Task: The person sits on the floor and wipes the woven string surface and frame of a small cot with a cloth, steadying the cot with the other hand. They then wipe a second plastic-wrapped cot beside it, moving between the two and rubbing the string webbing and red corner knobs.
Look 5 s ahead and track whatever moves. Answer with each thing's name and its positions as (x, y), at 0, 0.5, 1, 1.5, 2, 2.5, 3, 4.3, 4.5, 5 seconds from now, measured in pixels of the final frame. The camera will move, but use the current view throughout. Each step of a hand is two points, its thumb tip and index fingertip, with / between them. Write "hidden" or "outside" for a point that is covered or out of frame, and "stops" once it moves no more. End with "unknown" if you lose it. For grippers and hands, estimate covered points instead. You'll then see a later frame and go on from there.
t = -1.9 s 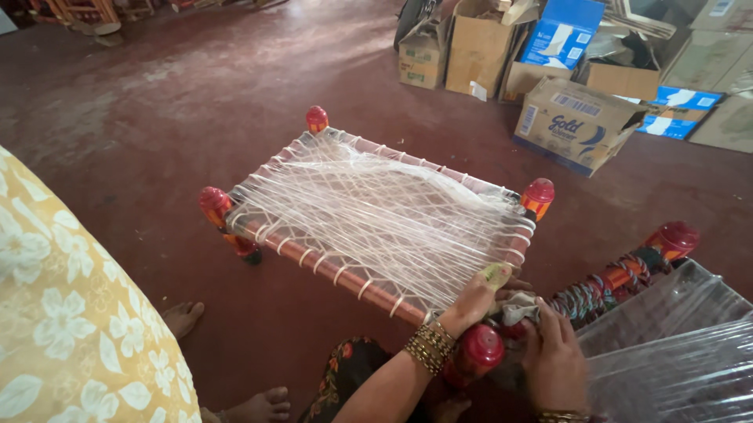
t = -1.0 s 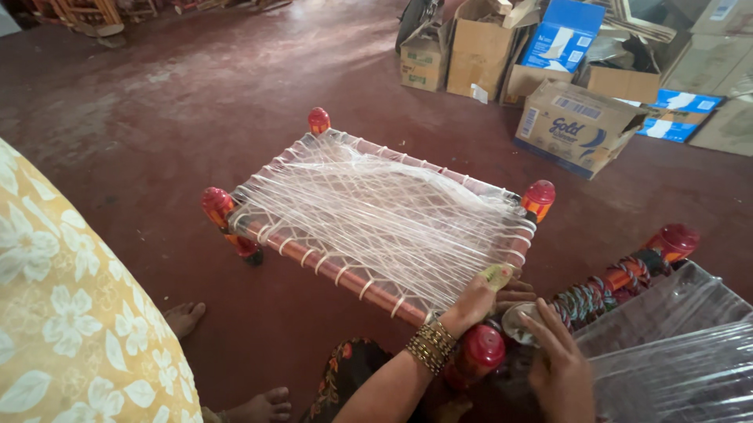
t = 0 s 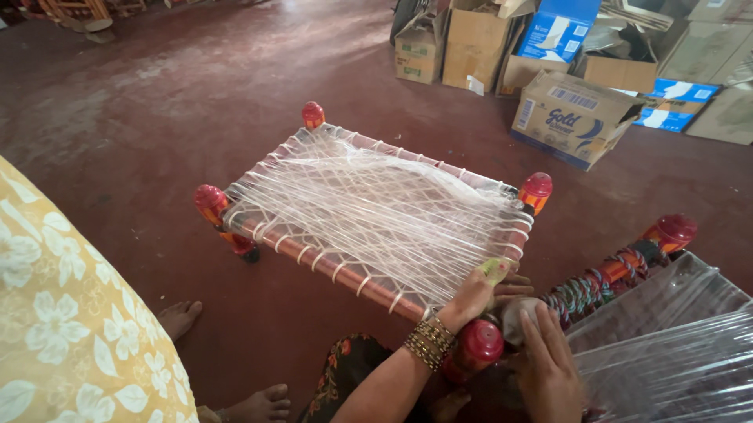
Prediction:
off-white wiping cloth: (519, 317) (501, 304) (513, 317) (505, 306) (511, 306) (510, 310) (508, 308) (503, 298) (511, 322) (517, 315)
right hand: (522, 355)/(525, 315) (513, 295)/(510, 274) (530, 331)/(525, 300) (517, 283)/(517, 253) (510, 299)/(511, 286) (525, 321)/(524, 290) (521, 320)/(525, 293) (517, 304)/(523, 277) (513, 277)/(516, 255) (522, 346)/(522, 307)

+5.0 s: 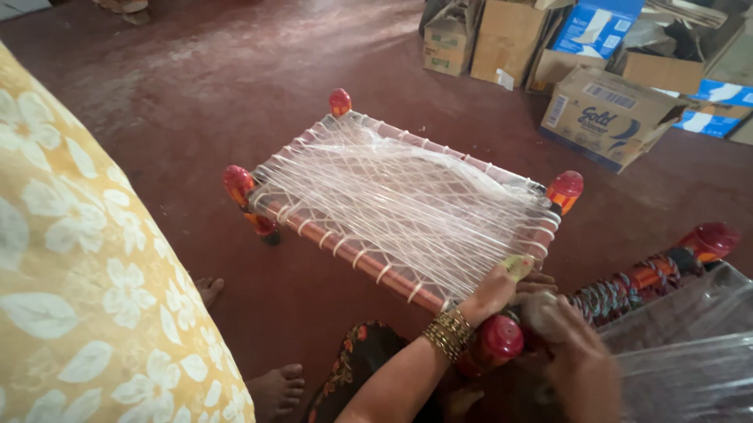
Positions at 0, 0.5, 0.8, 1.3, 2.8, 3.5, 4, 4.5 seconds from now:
off-white wiping cloth: (539, 314) (523, 292) (542, 311) (528, 278) (541, 302) (538, 293) (540, 307) (550, 322)
right hand: (542, 345)/(546, 306) (532, 289)/(536, 266) (538, 352)/(546, 324) (542, 299)/(555, 274) (540, 300)/(566, 297) (541, 279)/(553, 284) (539, 317)/(552, 297) (572, 342)/(570, 303)

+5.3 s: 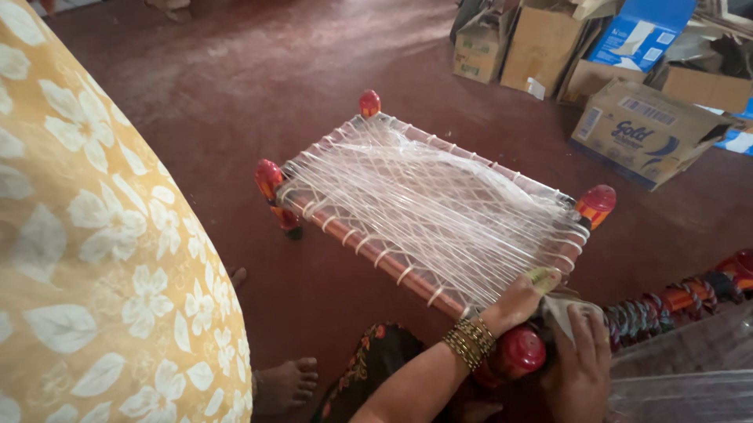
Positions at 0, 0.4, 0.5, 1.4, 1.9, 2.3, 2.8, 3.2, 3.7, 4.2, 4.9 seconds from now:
off-white wiping cloth: (562, 315) (555, 321) (565, 306) (557, 338) (567, 302) (551, 312) (549, 316) (577, 327) (566, 318) (552, 315) (545, 313)
right hand: (556, 339)/(557, 313) (571, 307)/(571, 299) (572, 327)/(574, 309) (559, 353)/(564, 333) (574, 306)/(579, 288) (562, 300)/(566, 297) (560, 302)/(563, 296) (581, 371)/(567, 333) (561, 319)/(589, 306) (561, 333)/(561, 310) (549, 303)/(557, 292)

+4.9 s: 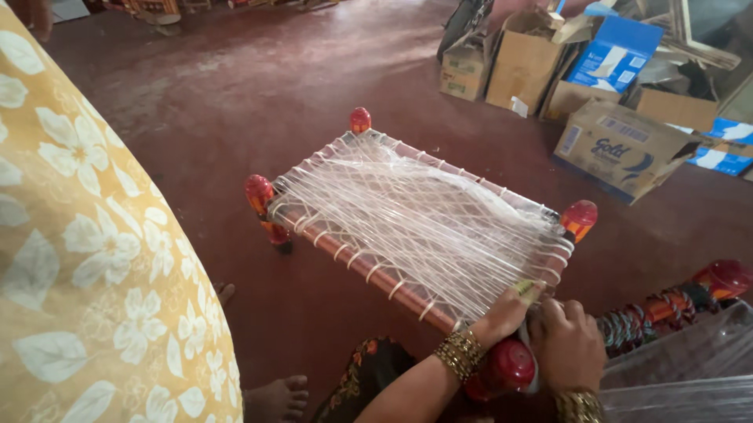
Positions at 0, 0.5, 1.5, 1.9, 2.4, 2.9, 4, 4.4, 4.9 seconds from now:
off-white wiping cloth: (533, 327) (578, 377) (561, 345) (543, 323) (548, 330) (560, 344) (546, 327) (553, 341) (541, 335)
right hand: (537, 318)/(544, 306) (627, 373)/(612, 356) (560, 364)/(561, 343) (548, 316)/(554, 300) (553, 311)/(558, 308) (568, 366)/(575, 331) (550, 345)/(555, 317) (564, 355)/(575, 317) (544, 320)/(544, 307)

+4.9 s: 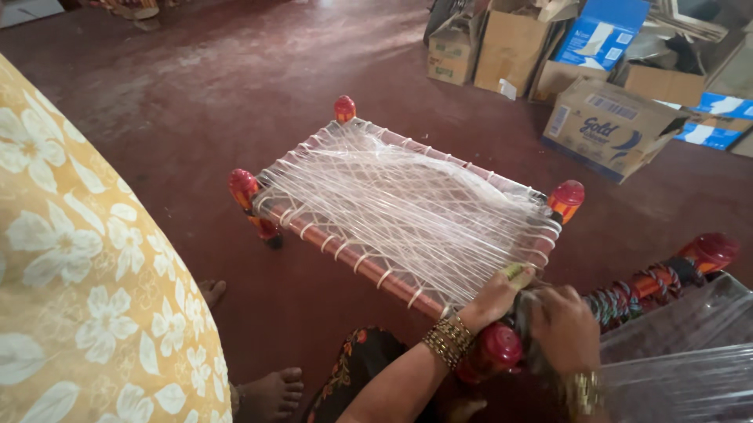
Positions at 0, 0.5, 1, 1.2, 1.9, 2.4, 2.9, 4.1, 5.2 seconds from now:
off-white wiping cloth: (528, 315) (542, 312) (529, 316) (529, 304) (531, 313) (531, 315) (532, 312) (555, 329) (537, 326)
right hand: (531, 300)/(531, 287) (548, 347)/(543, 315) (537, 293)/(533, 278) (538, 314)/(541, 288) (539, 305)/(545, 295) (534, 342)/(533, 316) (545, 330)/(546, 301) (568, 378)/(560, 338) (548, 293)/(544, 285)

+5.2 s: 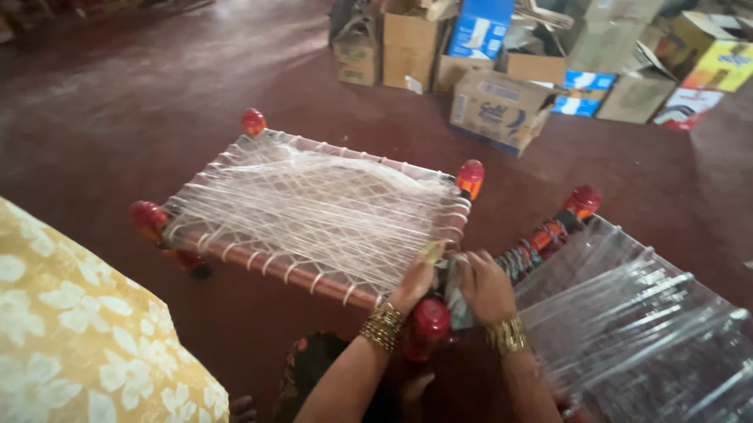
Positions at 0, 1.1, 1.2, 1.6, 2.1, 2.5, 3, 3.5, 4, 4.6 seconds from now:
off-white wiping cloth: (456, 294) (409, 287) (413, 310) (457, 273) (459, 274) (477, 294) (483, 273) (499, 305) outside (471, 372)
plastic-wrapped cot with dark multicolored weave: (628, 329) (628, 329) (628, 329) (628, 329) (628, 329) (628, 329) (717, 384) (736, 413) outside (701, 406)
right hand: (460, 263)/(456, 256) (418, 330)/(412, 302) (427, 349)/(419, 325) (463, 291)/(463, 270) (467, 308)/(463, 278) (480, 321)/(485, 289) (475, 309)/(495, 268) (483, 351)/(503, 311) outside/(544, 393) (473, 388)/(486, 358)

